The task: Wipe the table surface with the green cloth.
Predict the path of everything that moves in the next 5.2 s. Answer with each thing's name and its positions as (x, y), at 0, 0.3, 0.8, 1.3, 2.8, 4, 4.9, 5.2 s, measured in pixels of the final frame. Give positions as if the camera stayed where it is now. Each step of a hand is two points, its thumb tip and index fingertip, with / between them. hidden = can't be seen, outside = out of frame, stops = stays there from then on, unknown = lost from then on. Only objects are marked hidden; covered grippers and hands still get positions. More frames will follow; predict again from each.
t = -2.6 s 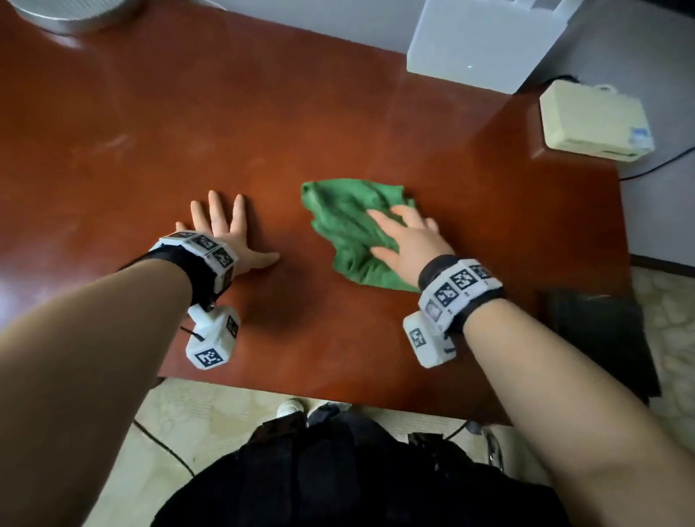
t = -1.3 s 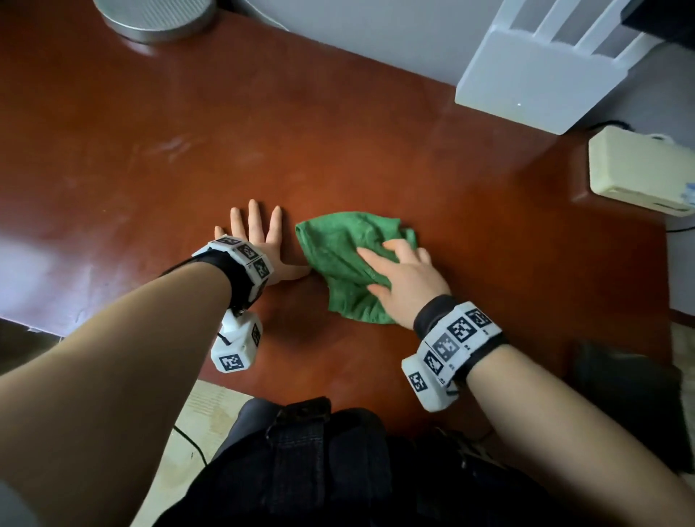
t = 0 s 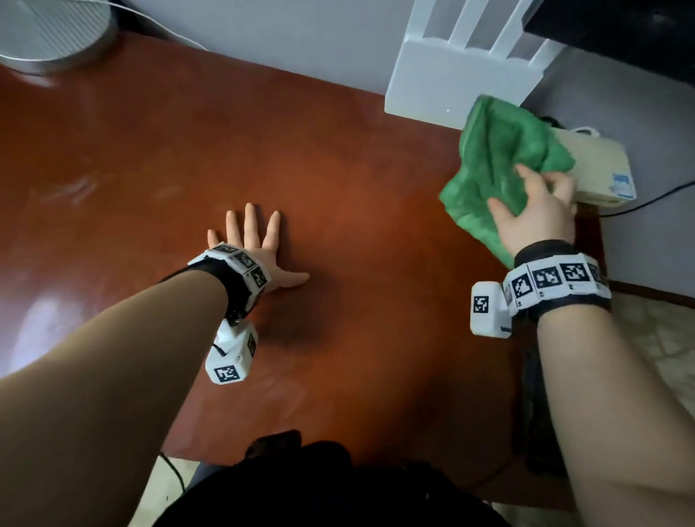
green cloth: (500, 168) (438, 202) (469, 168) (445, 157) (457, 201) (295, 187) (316, 88) (270, 106)
left hand: (311, 278)/(276, 214) (311, 278)/(276, 214) (311, 277)/(275, 213) (310, 278)/(276, 213) (312, 277)/(276, 213) (227, 194)/(208, 145) stops
right hand: (491, 200)/(515, 168) (393, 247)/(416, 197) (437, 188)/(454, 168) (413, 177)/(437, 144) (416, 215)/(446, 184) (267, 231)/(277, 178) (279, 102)/(309, 73) (248, 129)/(260, 91)

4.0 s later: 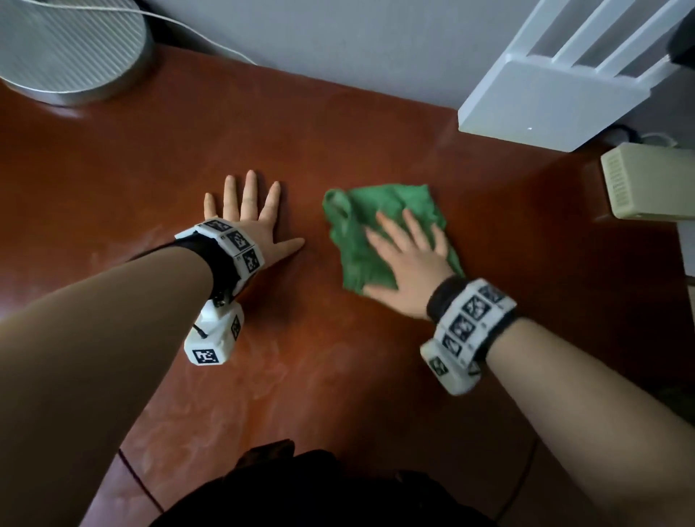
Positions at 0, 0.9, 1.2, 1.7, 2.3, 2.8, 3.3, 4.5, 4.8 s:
green cloth: (387, 233) (390, 110) (342, 134) (319, 130) (419, 134) (419, 167) (444, 188) (392, 277) (423, 231)
left hand: (306, 241)/(277, 183) (302, 238)/(276, 182) (302, 239)/(276, 182) (302, 239)/(276, 182) (302, 238)/(275, 182) (302, 239)/(275, 183) (303, 239)/(276, 183) (304, 240)/(277, 183) (275, 260)/(263, 199)
right hand: (359, 283)/(362, 221) (351, 127)/(378, 90) (321, 162)/(328, 115) (303, 161)/(302, 112) (389, 157)/(405, 116) (382, 189)/(404, 149) (399, 209)/(429, 170) (357, 316)/(371, 256) (378, 244)/(412, 207)

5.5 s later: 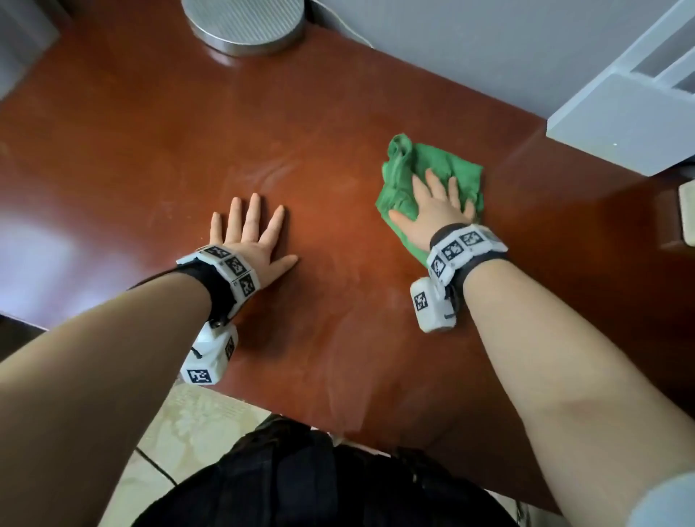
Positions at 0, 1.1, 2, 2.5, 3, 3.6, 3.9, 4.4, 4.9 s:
green cloth: (427, 192) (431, 136) (357, 198) (424, 110) (348, 122) (315, 112) (343, 36) (373, 94) (330, 153)
left hand: (299, 256)/(283, 208) (299, 256)/(282, 206) (299, 255)/(282, 204) (282, 173)/(255, 110) (288, 162)/(262, 103) (288, 171)/(261, 102) (290, 171)/(261, 104) (289, 171)/(260, 103) (237, 186)/(232, 117)
right hand: (387, 212)/(408, 176) (411, 162)/(414, 131) (351, 227)/(336, 193) (393, 123)/(410, 98) (337, 156)/(326, 123) (312, 136)/(296, 111) (319, 56)/(322, 35) (363, 117)/(359, 88) (320, 166)/(315, 135)

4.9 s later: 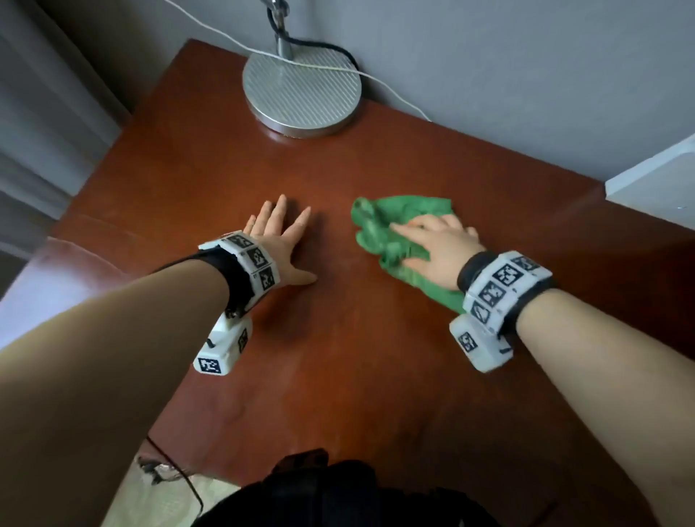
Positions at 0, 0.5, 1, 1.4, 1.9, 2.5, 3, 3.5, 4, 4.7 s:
green cloth: (408, 239) (353, 317) (336, 481) (413, 429) (497, 465) (598, 447) (450, 415) (421, 368) (495, 380) (414, 426)
left hand: (316, 276)/(305, 205) (260, 351)/(234, 287) (266, 431)/(238, 371) (283, 455)/(249, 388) (286, 454)/(251, 387) (342, 456)/(301, 368) (335, 477)/(298, 368) (335, 476)/(299, 366) (334, 482)/(298, 365) (246, 466)/(236, 381)
right hand: (400, 253)/(390, 219) (353, 340)/(327, 310) (361, 518)/(312, 491) (384, 470)/(377, 419) (448, 481)/(462, 433) (564, 438)/(587, 412) (446, 436)/(433, 393) (407, 395)/(394, 352) (461, 392)/(470, 353) (381, 441)/(387, 394)

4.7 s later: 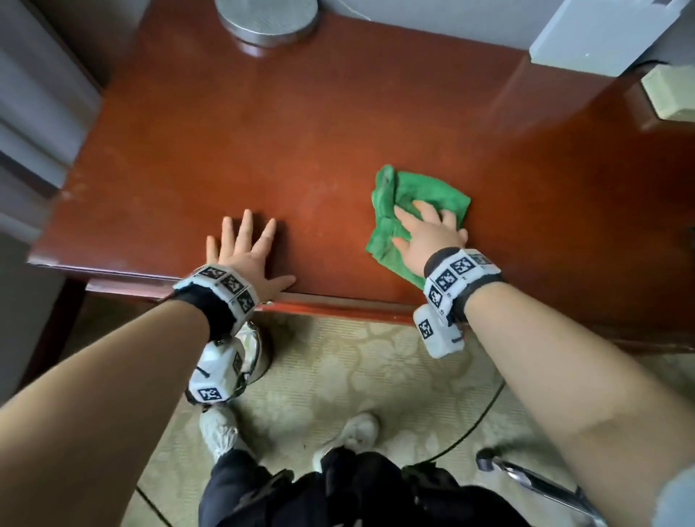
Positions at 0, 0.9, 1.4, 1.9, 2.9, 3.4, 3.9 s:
green cloth: (415, 221) (237, 221) (193, 253) (125, 254) (80, 166) (118, 158) (295, 94)
left hand: (293, 278)/(270, 219) (152, 277)/(138, 207) (149, 278)/(138, 209) (73, 271)/(42, 218) (10, 281)/outside (33, 232)/(2, 196) (143, 203)/(107, 160)
right hand: (393, 237)/(390, 208) (248, 233)/(231, 200) (198, 272)/(176, 246) (140, 273)/(104, 255) (92, 193)/(58, 186) (135, 184)/(100, 182) (270, 99)/(280, 81)

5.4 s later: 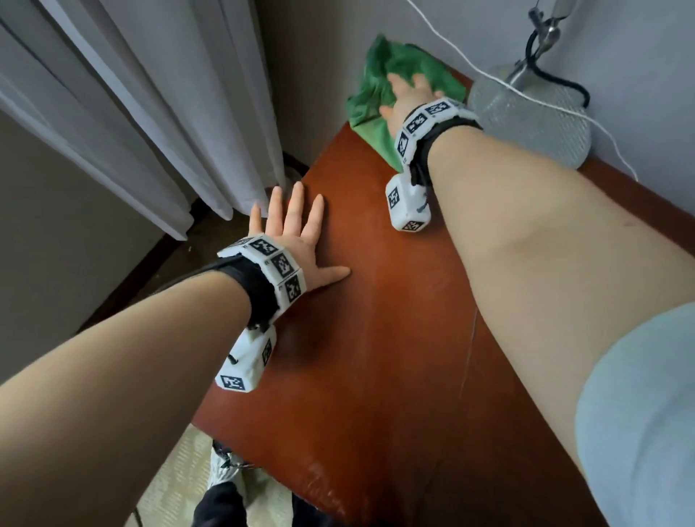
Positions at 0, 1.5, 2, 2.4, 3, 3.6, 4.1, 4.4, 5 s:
green cloth: (400, 96) (500, 211) (440, 305) (266, 463) (284, 315) (497, 438) outside (335, 479) (517, 454)
left hand: (349, 270)/(322, 194) (352, 272)/(322, 198) (310, 296)/(313, 237) (211, 391)/(226, 324) (189, 437)/(179, 317) (258, 418)/(271, 349) stops
right hand: (391, 112)/(389, 80) (493, 225)/(485, 188) (444, 320)/(426, 277) (280, 492)/(237, 458) (272, 346)/(252, 302) (477, 449)/(486, 400) (478, 523)/(500, 475) (310, 496)/(324, 439) (493, 451)/(511, 409)

